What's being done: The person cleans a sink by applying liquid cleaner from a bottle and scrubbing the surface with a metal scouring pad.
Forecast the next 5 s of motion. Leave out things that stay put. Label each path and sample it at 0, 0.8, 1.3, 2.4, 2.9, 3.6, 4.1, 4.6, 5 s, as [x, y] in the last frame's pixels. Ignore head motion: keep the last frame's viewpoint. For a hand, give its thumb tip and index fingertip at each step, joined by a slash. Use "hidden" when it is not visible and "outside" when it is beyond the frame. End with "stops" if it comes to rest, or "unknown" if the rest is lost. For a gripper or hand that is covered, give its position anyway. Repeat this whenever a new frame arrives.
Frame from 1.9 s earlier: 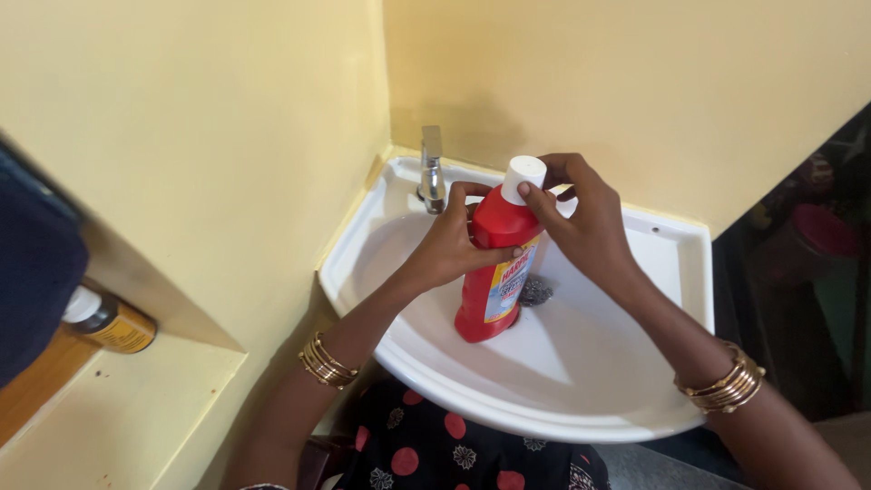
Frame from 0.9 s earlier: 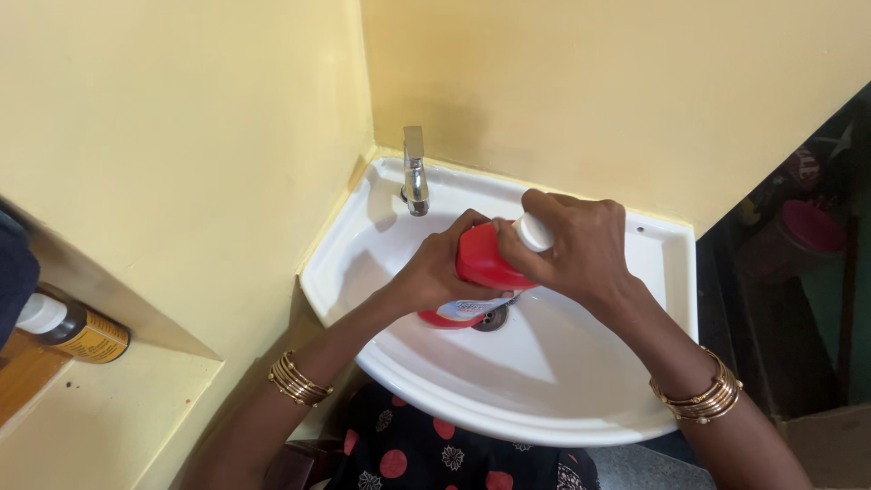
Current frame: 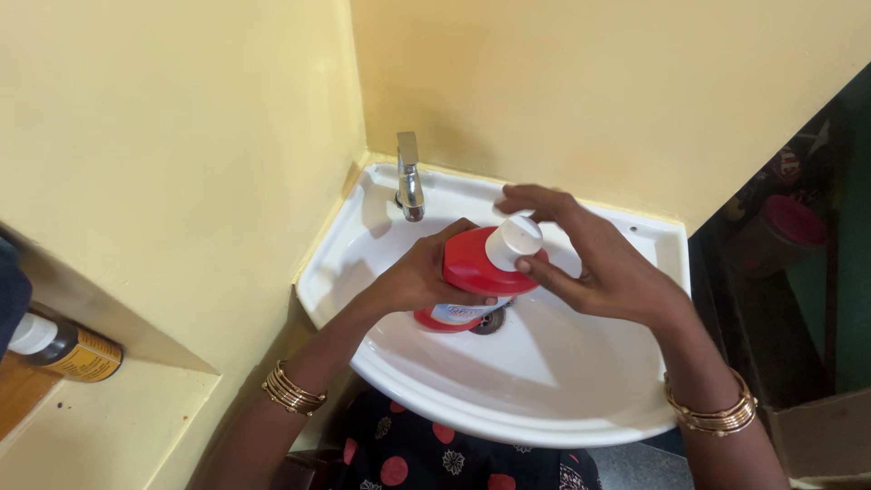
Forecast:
red Harpic cleaner bottle: [476, 276] [476, 275] [477, 271] [479, 275] [475, 277] [478, 270] [475, 267] [472, 244] [502, 234]
white bottle cap: [514, 242] [513, 236] [516, 229] [528, 232] [559, 254] [525, 332] [536, 334] stops
left hand: [490, 309]/[493, 242] [490, 304]/[494, 241] [491, 299]/[490, 241] [495, 305]/[490, 247] [492, 305]/[485, 247] [492, 287]/[486, 227] [493, 278]/[479, 223] [468, 240]/[464, 202] [419, 194]/[427, 165]
right hand: [517, 268]/[514, 192] [498, 272]/[509, 190] [504, 257]/[513, 191] [505, 252]/[517, 211] [550, 265]/[556, 240] [522, 348]/[519, 318] [491, 297]/[488, 265] [470, 283]/[488, 216] [500, 270]/[528, 198]

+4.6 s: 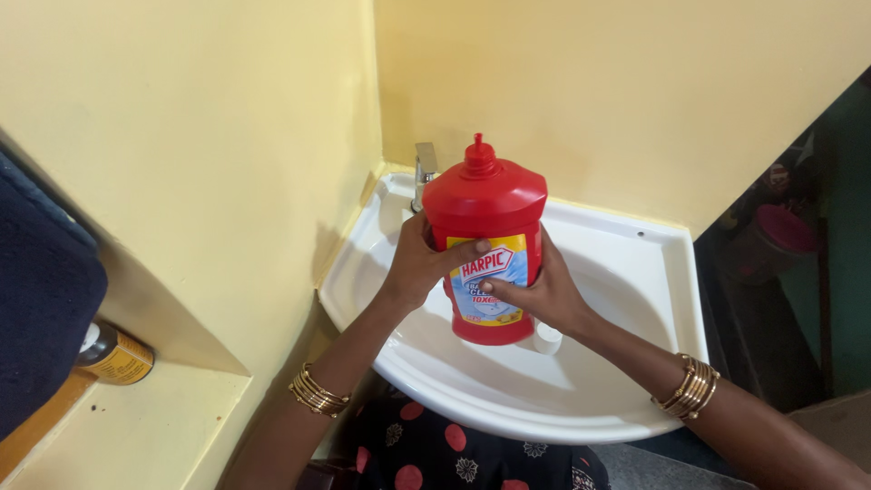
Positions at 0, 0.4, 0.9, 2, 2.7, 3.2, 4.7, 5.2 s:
red Harpic cleaner bottle: [487, 250] [516, 241] [626, 242] [589, 274] [591, 283] [574, 271] [397, 229] [391, 240]
left hand: [485, 246]/[479, 211] [439, 202]/[444, 175] [381, 180]/[396, 176] [350, 188]/[370, 181] [362, 187]/[380, 183] [370, 189]/[388, 185] [412, 264]/[370, 231] [409, 274]/[368, 244]
right hand: [485, 287]/[500, 224] [514, 275]/[539, 206] [603, 259]/[640, 191] [553, 284]/[567, 235] [548, 280]/[566, 247] [552, 271]/[588, 227] [497, 262]/[466, 240] [493, 262]/[460, 238]

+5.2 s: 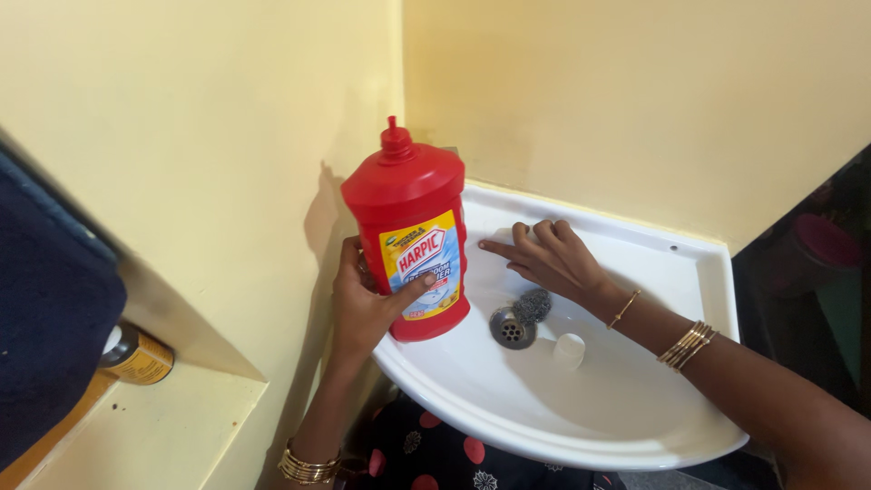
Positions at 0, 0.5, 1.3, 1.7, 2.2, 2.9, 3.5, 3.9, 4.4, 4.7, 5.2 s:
red Harpic cleaner bottle: [412, 241] [408, 249] [417, 257] stops
left hand: [430, 277]/[389, 244] [426, 288]/[390, 239] [430, 304]/[401, 242] [430, 301]/[401, 238] [429, 302]/[399, 244] [429, 302]/[398, 241] [432, 305]/[401, 242] [433, 306]/[402, 244] [433, 310]/[404, 247] stops
right hand: [513, 265]/[481, 240] [501, 258]/[483, 223] [577, 272]/[594, 237] [537, 271]/[560, 232] [482, 244]/[493, 212] [484, 260]/[499, 210] [556, 281]/[578, 229] [593, 291]/[626, 240] [633, 322]/[676, 279] [611, 322]/[640, 272] [621, 298]/[657, 254]

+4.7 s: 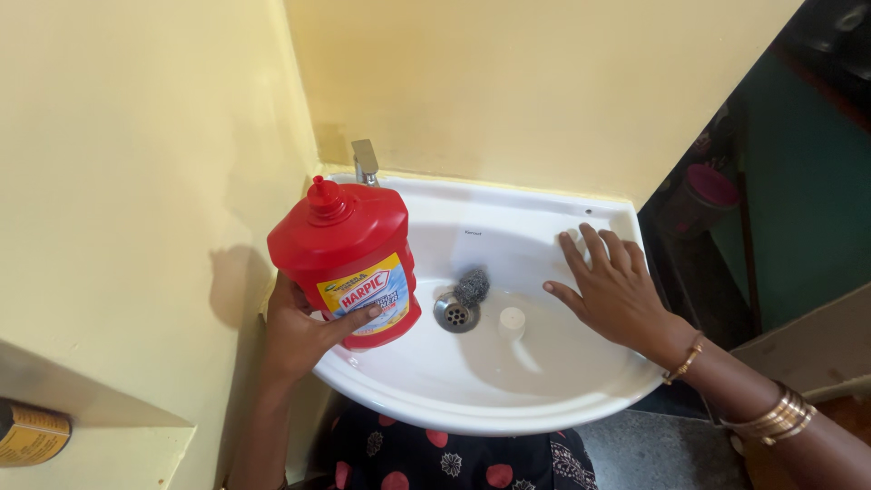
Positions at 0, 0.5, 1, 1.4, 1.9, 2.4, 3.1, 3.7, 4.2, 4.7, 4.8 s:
red Harpic cleaner bottle: [350, 265] [349, 268] [348, 266] [347, 266] [349, 267] [372, 263] [503, 276] [519, 269] [520, 292] [495, 284] [497, 281]
left hand: [374, 313]/[335, 255] [374, 313]/[338, 256] [378, 313]/[339, 255] [375, 312]/[337, 253] [377, 314]/[343, 255] [389, 306]/[353, 248] [493, 307]/[507, 246] [521, 275]/[561, 264] [511, 309]/[556, 277] [494, 315]/[495, 252] [494, 317]/[492, 253]
right hand: [550, 289]/[567, 237] [555, 265]/[580, 217] [593, 279]/[619, 244] [610, 336]/[632, 296] [601, 274]/[614, 241] [591, 306]/[612, 258] [661, 251]/[658, 231] [722, 273]/[713, 258] [692, 312]/[676, 292] [614, 256]/[612, 245] [612, 243]/[615, 216]

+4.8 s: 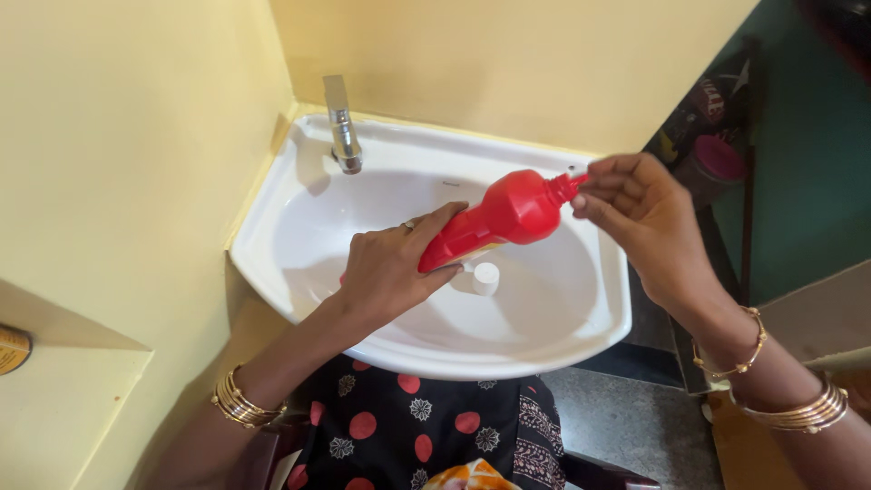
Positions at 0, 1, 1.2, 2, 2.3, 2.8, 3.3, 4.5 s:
red Harpic cleaner bottle: [463, 234] [394, 198] [371, 204] [212, 352] [225, 385] [205, 399] [192, 406] [205, 409]
left hand: [458, 271]/[459, 204] [397, 252]/[353, 179] [376, 266]/[329, 191] [257, 410]/[187, 359] [259, 440]/[195, 393] [242, 451]/[179, 407] [227, 455]/[169, 410] [233, 451]/[183, 411]
right hand: [583, 201]/[591, 173] [582, 298]/[578, 323] [602, 338]/[577, 324] [561, 350]/[550, 349] [524, 352]/[522, 354] [478, 350]/[474, 352] [410, 348]/[403, 342] [303, 236]/[281, 219]

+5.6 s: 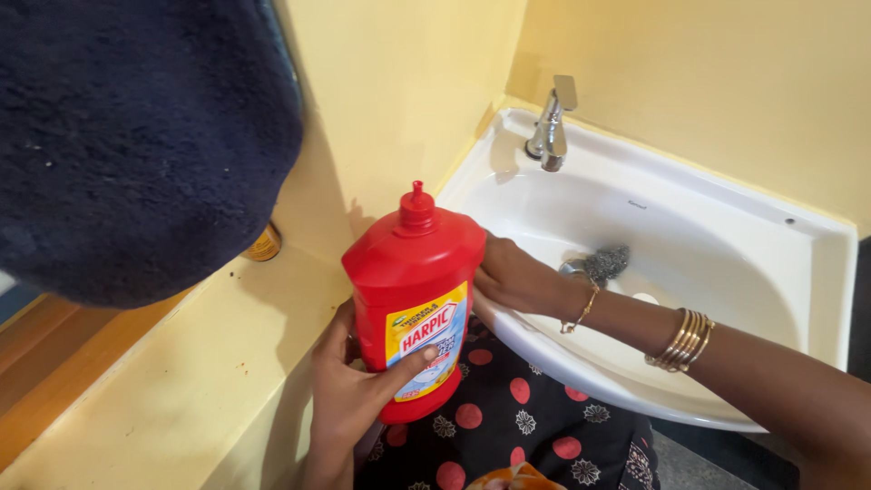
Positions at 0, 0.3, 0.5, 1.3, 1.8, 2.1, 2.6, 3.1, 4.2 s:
red Harpic cleaner bottle: [414, 314] [402, 312] [399, 313] [428, 315] [442, 316] [453, 318] [445, 316] [431, 308] [416, 309]
left hand: [430, 350]/[395, 290] [422, 349]/[384, 293] [420, 351]/[383, 296] [439, 356]/[404, 300] [453, 359]/[421, 302] [465, 359]/[433, 302] [459, 362]/[425, 303] [447, 350]/[413, 293] [429, 350]/[394, 294]
right hand: [464, 269]/[448, 247] [501, 281]/[464, 256] [480, 259]/[458, 220] [495, 200]/[508, 154] [564, 219]/[589, 170] [622, 245]/[659, 195] [718, 283]/[775, 245] [728, 378]/[754, 350] [524, 272]/[490, 286]

